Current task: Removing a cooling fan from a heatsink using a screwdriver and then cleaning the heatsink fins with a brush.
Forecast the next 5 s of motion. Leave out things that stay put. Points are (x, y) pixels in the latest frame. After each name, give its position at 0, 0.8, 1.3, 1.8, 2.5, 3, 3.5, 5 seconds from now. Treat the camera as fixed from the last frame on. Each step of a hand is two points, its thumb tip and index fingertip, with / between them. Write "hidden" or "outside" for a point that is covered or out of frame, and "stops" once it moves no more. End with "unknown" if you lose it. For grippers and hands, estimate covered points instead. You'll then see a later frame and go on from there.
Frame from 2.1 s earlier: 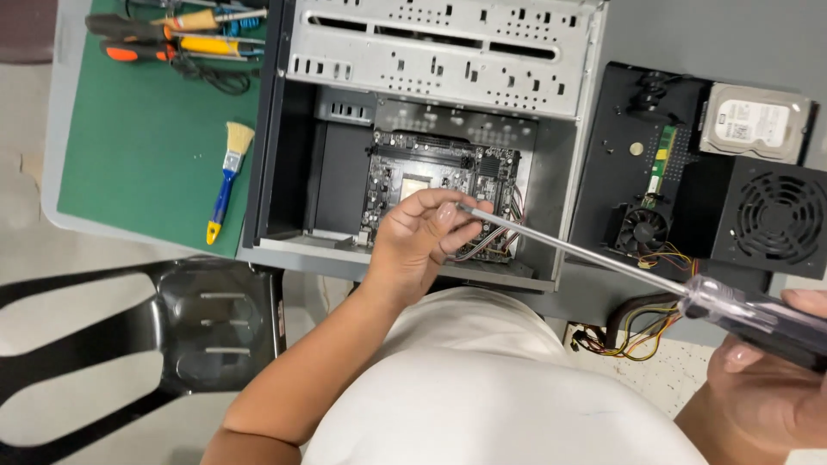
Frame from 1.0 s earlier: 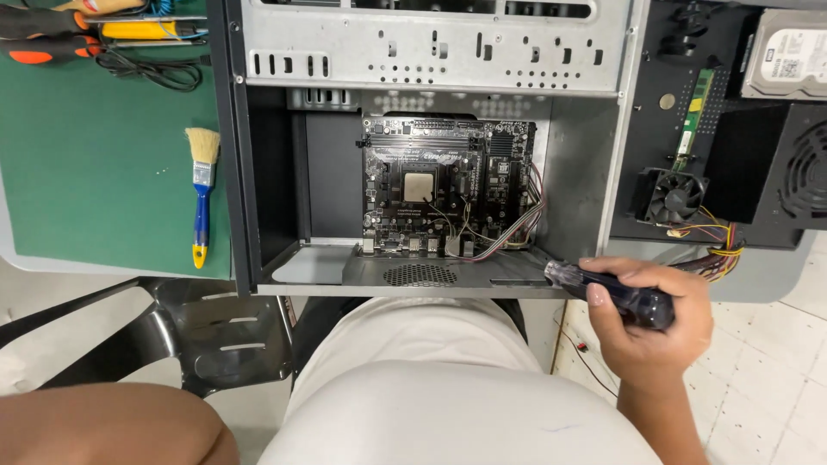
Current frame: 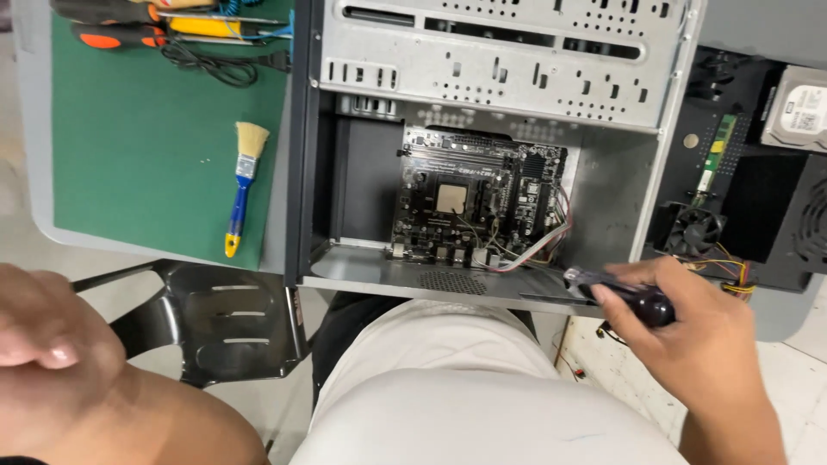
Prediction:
long screwdriver with dark translucent handle: (601, 285) (580, 278) (574, 289) (587, 279) (579, 287) (584, 291) (580, 282) (581, 275)
left hand: (14, 299)/(52, 361) (320, 152)/(293, 112) (324, 151)/(293, 112) (324, 154)/(292, 114) stops
right hand: (603, 290)/(626, 285) (595, 299)/(617, 273) (602, 320)/(592, 280) (595, 298)/(609, 248) (613, 321)/(621, 288) (597, 322)/(615, 277) (606, 316)/(617, 276) (603, 314)/(604, 265)

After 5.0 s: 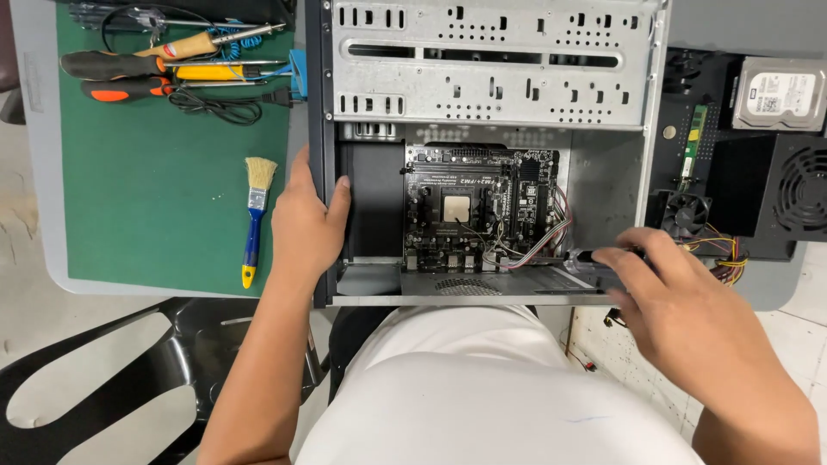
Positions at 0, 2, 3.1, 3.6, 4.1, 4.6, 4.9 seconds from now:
long screwdriver with dark translucent handle: (589, 264) (803, 456) (811, 392) outside (753, 277) outside (805, 290)
CPU heatsink with black cooling fan: (682, 213) (682, 213) (682, 213) (682, 213) (682, 213) (662, 210) (651, 215)
left hand: (340, 181)/(306, 146) (337, 197)/(344, 163) (656, 238)/(669, 180) outside (733, 282)/(729, 274) (666, 206)/(635, 189) (647, 200)/(627, 194)
right hand: (614, 297)/(609, 252) outside (796, 396)/(787, 374) outside (745, 326)/(755, 306) (811, 337)/(811, 319) (787, 333)/(783, 311)

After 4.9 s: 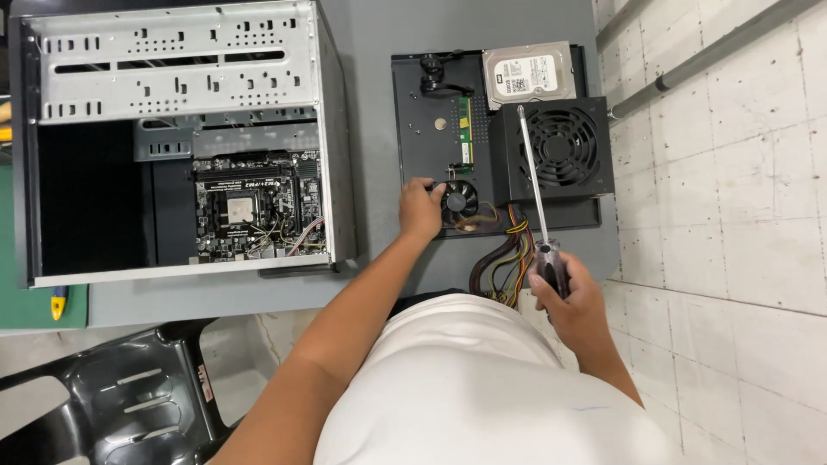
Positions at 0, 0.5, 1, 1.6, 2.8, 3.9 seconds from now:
long screwdriver with dark translucent handle: (543, 232) (538, 185) (375, 167) (226, 247) (144, 208) (176, 310)
CPU heatsink with black cooling fan: (456, 200) (449, 205) (302, 237) outside outside outside
left hand: (439, 185)/(429, 184) (433, 197)/(404, 174) (267, 223)/(292, 189) outside outside outside
right hand: (533, 276)/(538, 259) (506, 226)/(522, 214) (333, 232)/(357, 208) (223, 280)/(239, 246) (160, 260)/(160, 200) (208, 390)/(190, 300)

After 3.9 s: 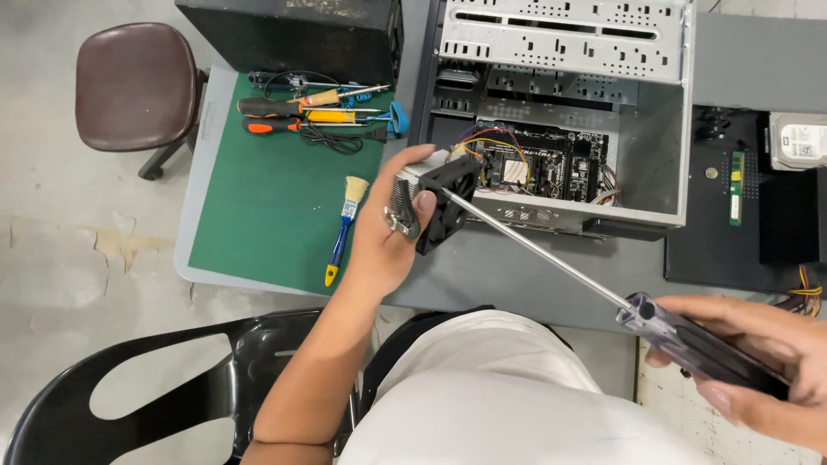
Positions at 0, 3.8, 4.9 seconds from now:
long screwdriver with dark translucent handle: (627, 307) (652, 320) (684, 353)
CPU heatsink with black cooling fan: (434, 200) (430, 193) (591, 240)
left hand: (428, 191)/(431, 155) (446, 234)/(421, 174) (602, 275)/(583, 202)
right hand: (707, 392)/(657, 300) (743, 376)/(726, 319) (715, 399)/(744, 367)

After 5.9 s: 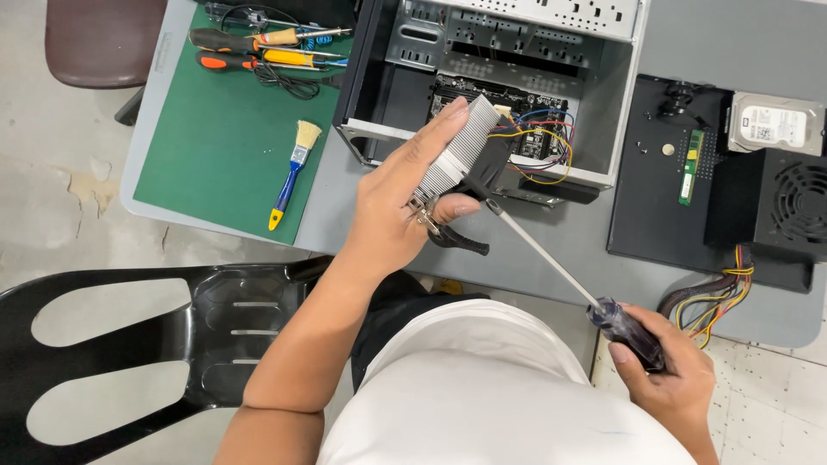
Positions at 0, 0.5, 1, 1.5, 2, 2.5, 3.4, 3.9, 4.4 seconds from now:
long screwdriver with dark translucent handle: (591, 300) (580, 308) (581, 304) (580, 303) (599, 307) (600, 308) (588, 314) (575, 313) (585, 320)
CPU heatsink with black cooling fan: (468, 160) (469, 159) (473, 160) (466, 155) (460, 149) (467, 145) (454, 152) (441, 161) (451, 166)
left hand: (481, 202)/(460, 120) (487, 212)/(472, 129) (488, 211)/(476, 127) (480, 205)/(465, 122) (473, 190)/(454, 112) (481, 184)/(466, 112) (462, 199)/(447, 123) (445, 209)/(432, 132) (455, 220)/(441, 139)
right hand: (616, 344)/(625, 312) (612, 351)/(604, 325) (604, 346)/(603, 320) (603, 344)/(605, 318) (624, 352)/(645, 327) (641, 359)/(648, 322) (636, 368)/(616, 328) (610, 357)/(598, 323) (593, 356)/(608, 330)

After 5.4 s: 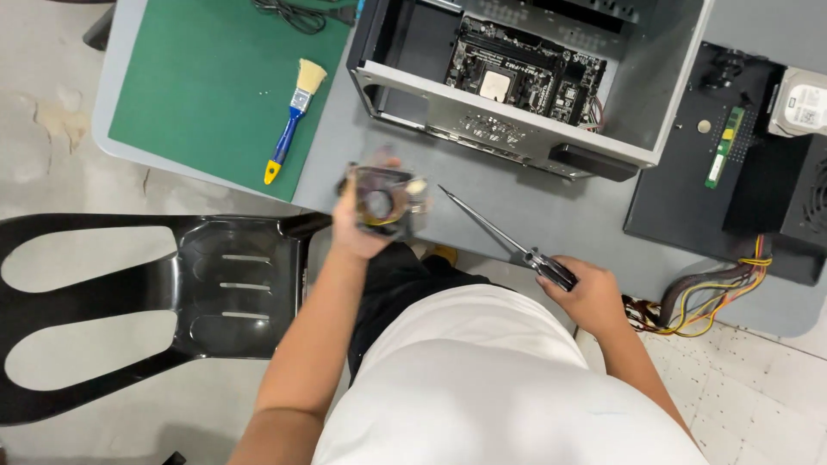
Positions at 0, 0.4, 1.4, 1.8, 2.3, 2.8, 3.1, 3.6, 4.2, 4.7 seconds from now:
long screwdriver with dark translucent handle: (523, 252) (533, 261) (612, 298) (610, 291) (610, 301) (611, 296) (623, 288) (643, 284) (643, 273) (630, 269)
CPU heatsink with black cooling fan: (384, 201) (448, 185) (455, 184) (468, 193) (451, 168) (454, 162) (460, 167) (460, 177) (462, 170) (455, 162)
left hand: (353, 162)/(397, 150) (420, 169)/(444, 175) (437, 164)/(446, 147) (447, 169)/(462, 152) (429, 187)/(442, 133) (437, 188)/(446, 124) (445, 172)/(449, 127) (442, 167)/(447, 133) (448, 158)/(453, 130) (440, 166)/(441, 125)
right hand: (540, 279)/(549, 259) (549, 291)/(560, 269) (632, 342)/(645, 321) (629, 333)/(644, 309) (667, 358)/(635, 321) (641, 358)/(645, 313) (677, 332)/(671, 315) (692, 346)/(737, 312) (743, 327)/(730, 294) (720, 321)/(693, 302)

